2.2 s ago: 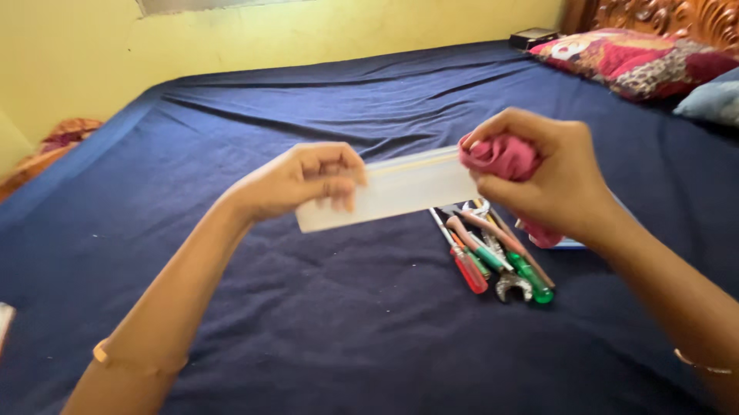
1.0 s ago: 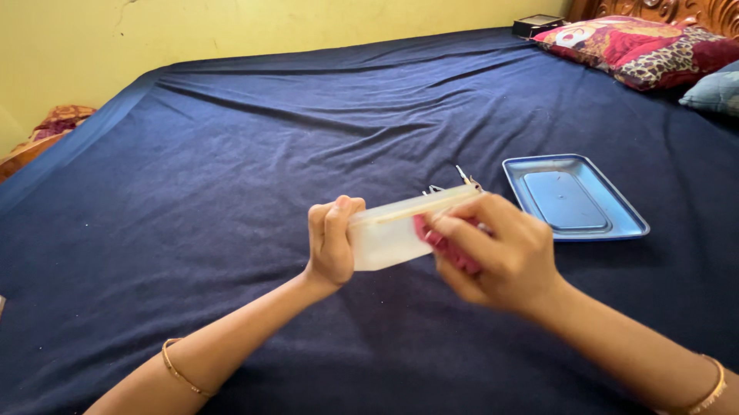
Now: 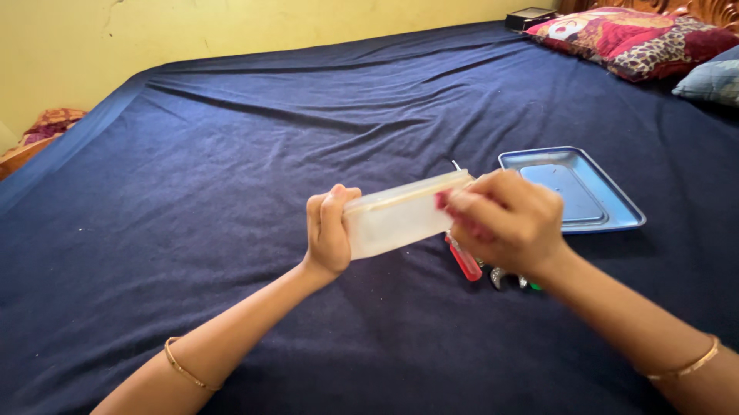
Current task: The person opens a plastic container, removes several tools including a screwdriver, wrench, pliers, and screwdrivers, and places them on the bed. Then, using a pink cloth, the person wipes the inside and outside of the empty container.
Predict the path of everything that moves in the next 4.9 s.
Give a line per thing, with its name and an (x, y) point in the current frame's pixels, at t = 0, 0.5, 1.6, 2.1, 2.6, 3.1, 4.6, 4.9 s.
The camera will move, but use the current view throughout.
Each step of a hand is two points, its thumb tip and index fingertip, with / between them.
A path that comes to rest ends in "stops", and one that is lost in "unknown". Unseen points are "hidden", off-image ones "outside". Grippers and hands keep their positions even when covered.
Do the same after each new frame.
translucent plastic container: (405, 214) (403, 234) (389, 215) (392, 210) (385, 211) (415, 235) (423, 221) (423, 222)
pink cloth: (460, 212) (416, 265) (495, 188) (481, 205) (485, 229) (472, 236) (439, 250) (435, 259)
left hand: (337, 189)/(357, 214) (358, 209)/(358, 238) (324, 181)/(324, 215) (327, 187)/(336, 194) (316, 169)/(334, 177) (393, 216)/(382, 240) (375, 203)/(380, 230) (377, 204)/(382, 231)
right hand: (458, 210)/(451, 200) (423, 267)/(406, 241) (475, 185)/(481, 173) (461, 195)/(469, 188) (453, 217)/(450, 212) (440, 231)/(442, 213) (416, 256)/(421, 231) (415, 261)/(411, 237)

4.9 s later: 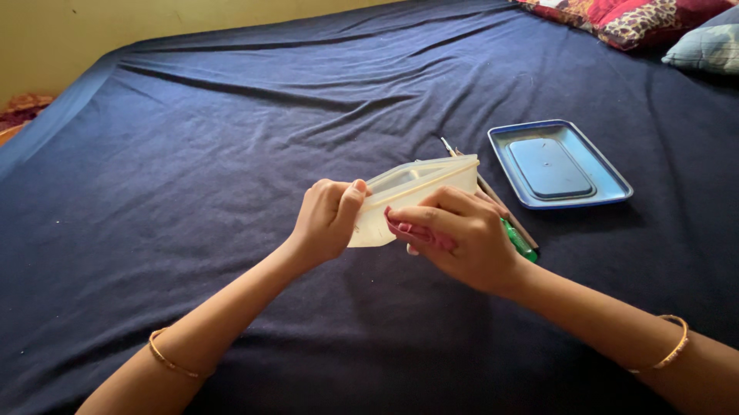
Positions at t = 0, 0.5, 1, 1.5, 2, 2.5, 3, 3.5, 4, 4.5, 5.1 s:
translucent plastic container: (408, 197) (398, 200) (389, 201) (376, 191) (393, 200) (375, 223) (381, 210) (374, 207) (379, 214) (389, 226) (397, 201)
pink cloth: (420, 234) (434, 205) (452, 184) (456, 169) (445, 183) (393, 212) (474, 157) (479, 186) (429, 201) (430, 220) (501, 182)
left hand: (359, 180)/(366, 208) (357, 183)/(365, 208) (335, 184)/(348, 203) (297, 163)/(307, 164) (382, 185)/(349, 195) (365, 178)/(342, 214) (348, 158)/(332, 197) (342, 156)/(329, 193) (356, 165)/(336, 200) (387, 210)/(337, 222) (344, 195)/(310, 201)
right hand: (400, 237)/(394, 213) (405, 204)/(418, 194) (426, 182)/(439, 159) (433, 177)/(444, 157) (425, 194)/(439, 171) (406, 230)/(408, 217) (456, 154)/(463, 155) (465, 152)/(461, 150) (423, 199)/(438, 193) (421, 231)/(431, 204) (485, 180)/(502, 156)

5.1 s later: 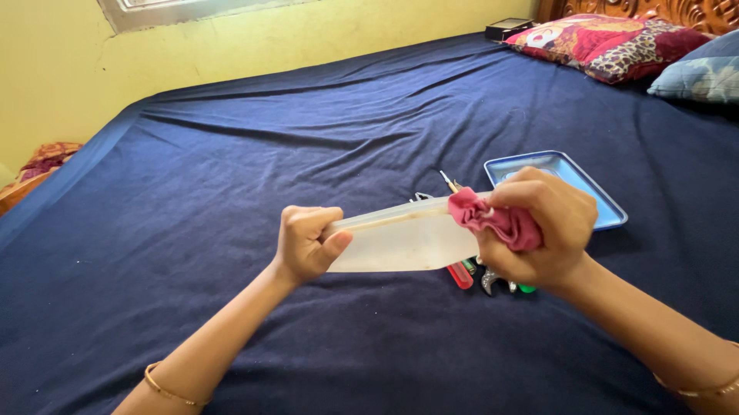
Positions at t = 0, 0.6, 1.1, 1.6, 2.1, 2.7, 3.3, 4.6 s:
translucent plastic container: (401, 237) (397, 235) (399, 262) (398, 257) (388, 240) (390, 232) (369, 225) (371, 221)
pink cloth: (494, 220) (472, 216) (440, 260) (445, 251) (472, 215) (458, 228) (406, 186) (411, 196)
left hand: (352, 233)/(321, 238) (349, 235)/(352, 216) (381, 255)/(369, 269) (361, 235)/(345, 255) (327, 213)/(329, 243) (332, 213)/(326, 240) (284, 164)/(330, 168) (287, 164)/(332, 165)
right hand: (480, 218)/(493, 197) (458, 225)/(462, 197) (417, 280)/(406, 257) (436, 256)/(433, 245) (452, 215)/(455, 199) (436, 223)/(442, 212) (396, 184)/(402, 165) (419, 218)/(398, 196)

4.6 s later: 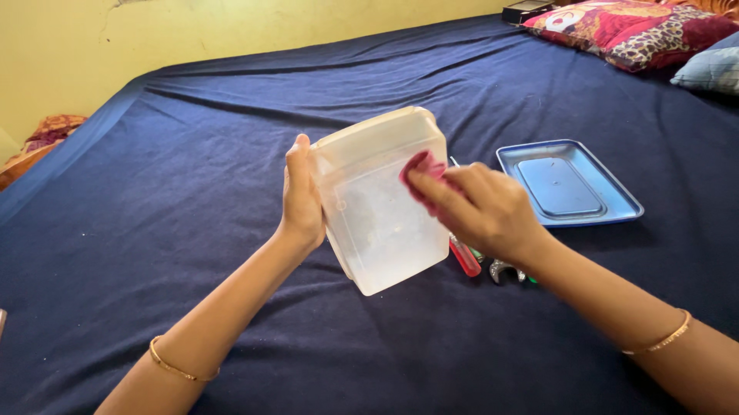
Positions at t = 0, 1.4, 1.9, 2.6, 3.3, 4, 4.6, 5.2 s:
translucent plastic container: (381, 202) (375, 206) (371, 212) (409, 203) (435, 207) (443, 211) (462, 250) (434, 271)
pink cloth: (425, 176) (459, 208) (482, 232) (422, 270) (412, 244) (392, 240) (441, 239) (457, 231)
left hand: (297, 140)/(343, 143) (292, 144)/(347, 141) (293, 148)/(325, 185) (340, 181)/(354, 161) (372, 213)/(372, 180) (370, 234)/(372, 194) (371, 245)/(387, 209) (356, 276)/(371, 232)
right hand: (432, 200)/(413, 176) (445, 181)/(451, 176) (444, 233)/(461, 207) (425, 280)/(415, 255) (419, 266)/(412, 210) (406, 261)/(389, 240) (432, 249)/(412, 211) (450, 268)/(442, 220)

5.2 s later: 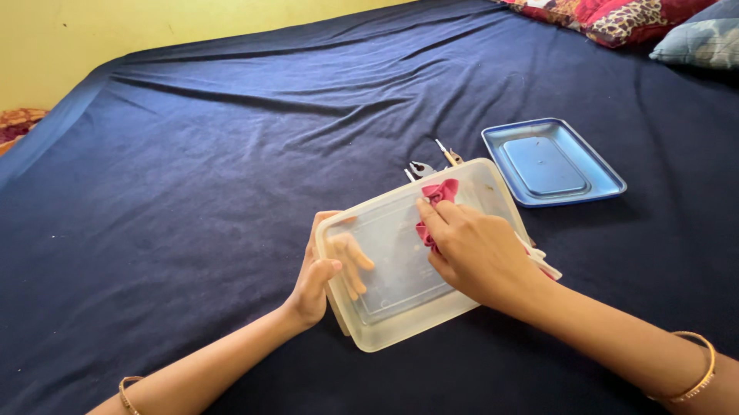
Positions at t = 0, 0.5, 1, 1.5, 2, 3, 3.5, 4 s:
translucent plastic container: (416, 256) (430, 257) (433, 254) (434, 254) (438, 251) (440, 257) stops
pink cloth: (438, 213) (388, 257) (360, 259) (380, 310) (386, 318) (378, 259) (381, 241) (403, 237)
left hand: (335, 264)/(349, 218) (341, 263)/(351, 216) (343, 266)/(356, 220) (336, 271)/(362, 255) (350, 275)/(362, 214) (350, 279)/(358, 206) (355, 285)/(361, 207) (352, 278)/(356, 209)
right hand: (432, 252)/(422, 202) (401, 289)/(372, 230) (368, 284)/(338, 244) (392, 332)/(361, 319) (393, 332)/(367, 328) (395, 275)/(370, 249) (394, 251)/(373, 229) (415, 242)/(388, 212)

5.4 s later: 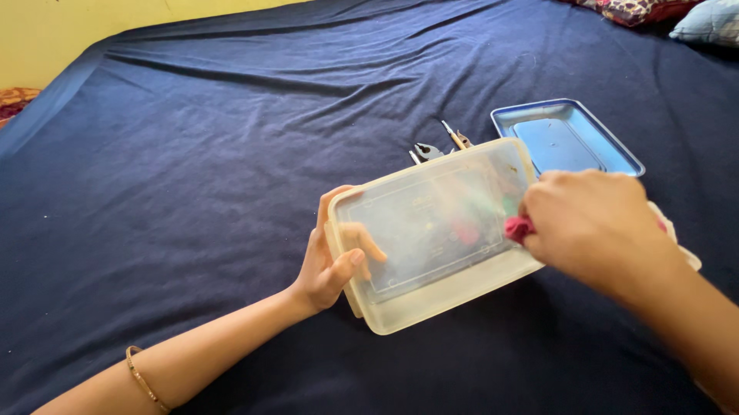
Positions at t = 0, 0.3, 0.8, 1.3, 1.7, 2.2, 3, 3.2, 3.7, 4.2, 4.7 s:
translucent plastic container: (435, 234) (437, 235) (441, 240) (435, 236) (434, 235) (441, 233) (442, 231) (444, 234) (443, 233) (454, 222) (456, 221)
pink cloth: (521, 228) (514, 255) (576, 253) (495, 260) (478, 239) (418, 288) (427, 277) (393, 314) (414, 343) (453, 241) (468, 314)
left hand: (361, 256)/(356, 190) (358, 261)/(375, 228) (368, 276)/(359, 200) (367, 264)/(369, 202) (365, 267)/(358, 196) (363, 267)/(358, 191) (367, 273)/(362, 198) (357, 269)/(366, 201) (328, 232)/(361, 188) (344, 216)/(371, 188) (341, 224)/(370, 190)
right hand: (518, 237)/(544, 228) (521, 260)/(544, 256) (502, 266)/(513, 267) (473, 251)/(473, 267) (483, 250)/(508, 250) (414, 297)/(417, 294) (434, 287)/(393, 283) (406, 329)/(374, 305) (424, 352)/(395, 346) (369, 275)/(344, 236) (374, 331)/(366, 286)

